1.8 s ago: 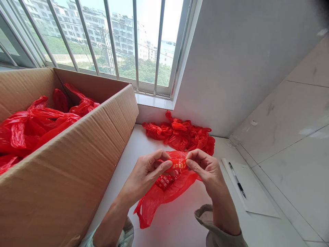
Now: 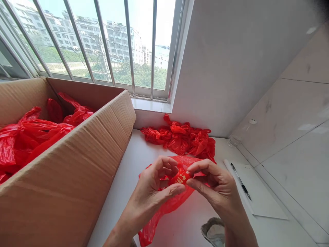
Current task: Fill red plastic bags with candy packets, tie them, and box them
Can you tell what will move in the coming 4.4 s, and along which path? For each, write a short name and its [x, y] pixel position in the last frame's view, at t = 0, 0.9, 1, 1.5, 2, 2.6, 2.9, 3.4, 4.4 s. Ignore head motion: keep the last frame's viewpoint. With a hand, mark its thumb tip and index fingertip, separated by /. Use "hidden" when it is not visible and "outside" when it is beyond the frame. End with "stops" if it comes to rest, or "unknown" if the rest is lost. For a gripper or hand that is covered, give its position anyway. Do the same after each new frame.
small red and gold candy packet: [180, 178] [186, 185] [186, 185] [188, 184] [188, 185] [184, 180] [184, 181] [183, 177] [181, 172]
left hand: [185, 185]/[180, 173] [186, 187]/[189, 187] [185, 186]/[190, 187] [191, 187]/[192, 184] [195, 193]/[192, 190] [189, 184]/[188, 184] [190, 183]/[188, 181] [186, 179]/[185, 175] [187, 174]/[184, 171]
right hand: [188, 181]/[187, 176] [188, 196]/[189, 189] [187, 193]/[188, 189] [187, 193]/[189, 184] [190, 191]/[191, 189] [193, 174]/[193, 184] [193, 172]/[195, 184] [194, 171]/[191, 175] [191, 168]/[191, 179]

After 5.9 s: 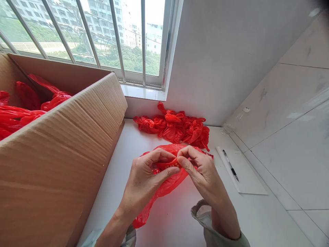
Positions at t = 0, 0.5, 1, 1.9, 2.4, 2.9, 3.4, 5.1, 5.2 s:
small red and gold candy packet: [171, 163] [171, 161] [175, 157] [171, 161] [168, 162] [172, 165] [170, 161] [153, 169] [153, 169]
left hand: [180, 167]/[177, 164] [180, 164]/[177, 164] [171, 153]/[173, 156] [178, 164]/[174, 155] [178, 166]/[175, 163] [180, 168]/[178, 166] [178, 164]/[177, 163] [142, 188]/[151, 172] [140, 194]/[149, 170]
right hand: [180, 157]/[180, 167] [183, 153]/[182, 162] [186, 159]/[181, 159] [182, 156]/[182, 166] [177, 156]/[180, 167] [182, 157]/[183, 162] [182, 159]/[178, 163] [178, 158]/[175, 162] unknown

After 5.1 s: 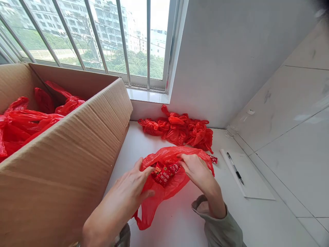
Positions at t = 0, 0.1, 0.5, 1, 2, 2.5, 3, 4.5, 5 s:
red plastic bag: [168, 181] [168, 181] [168, 177] [172, 172] [195, 179] [178, 168] [177, 172] [191, 202] [194, 201]
left hand: [147, 188]/[156, 173] [146, 194]/[154, 170] [136, 200]/[148, 182] [147, 199]/[156, 163] [141, 148]/[136, 144] unknown

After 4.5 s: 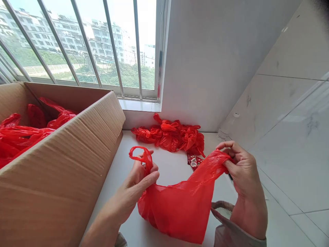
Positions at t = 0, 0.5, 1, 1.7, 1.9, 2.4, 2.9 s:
red plastic bag: [177, 206] [179, 205] [174, 219] [168, 196] [168, 202] [168, 205] [168, 191]
left hand: [160, 167]/[155, 170] [191, 219]/[187, 182] [177, 193]/[185, 204] [182, 201]/[175, 200] [173, 202]/[168, 204] [154, 179]/[160, 193] [146, 183]/[152, 192]
right hand: [217, 158]/[216, 150] [189, 194]/[176, 191] [182, 182]/[172, 170] [192, 206]/[185, 204] [169, 204]/[162, 165] [173, 172]/[167, 176] [181, 155]/[184, 155]

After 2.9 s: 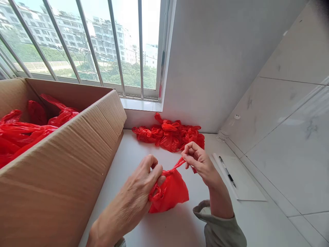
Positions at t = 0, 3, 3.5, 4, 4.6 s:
red plastic bag: [169, 191] [32, 114] stops
red plastic bag: [145, 134] [145, 134] [145, 134] [145, 134] [136, 146]
right hand: [183, 154]/[186, 155] [105, 114]/[111, 119] [192, 166]/[190, 168] [166, 153]/[164, 147] [147, 146]/[143, 147]

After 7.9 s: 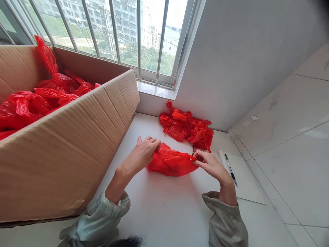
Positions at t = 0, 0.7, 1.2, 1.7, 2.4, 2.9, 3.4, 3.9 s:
red plastic bag: [170, 163] [166, 169] [168, 165] [167, 164] [169, 167] [168, 165] [170, 169] [172, 167]
square red candy packet: hidden hidden [172, 162] [172, 162] [172, 162] [169, 165] [179, 161] [181, 156]
left hand: [152, 148]/[156, 154] [157, 171]/[153, 180] [152, 180]/[137, 181] [174, 172]/[181, 177] [152, 176]/[154, 173] [147, 171]/[158, 169] [148, 169]/[156, 176] [151, 171]/[156, 178]
right hand: [196, 161]/[198, 163] [171, 161]/[164, 164] [183, 178]/[186, 149] [175, 176]/[173, 163] [192, 173]/[190, 159] [171, 175]/[167, 158] [179, 161]/[171, 163] [187, 150]/[190, 163]

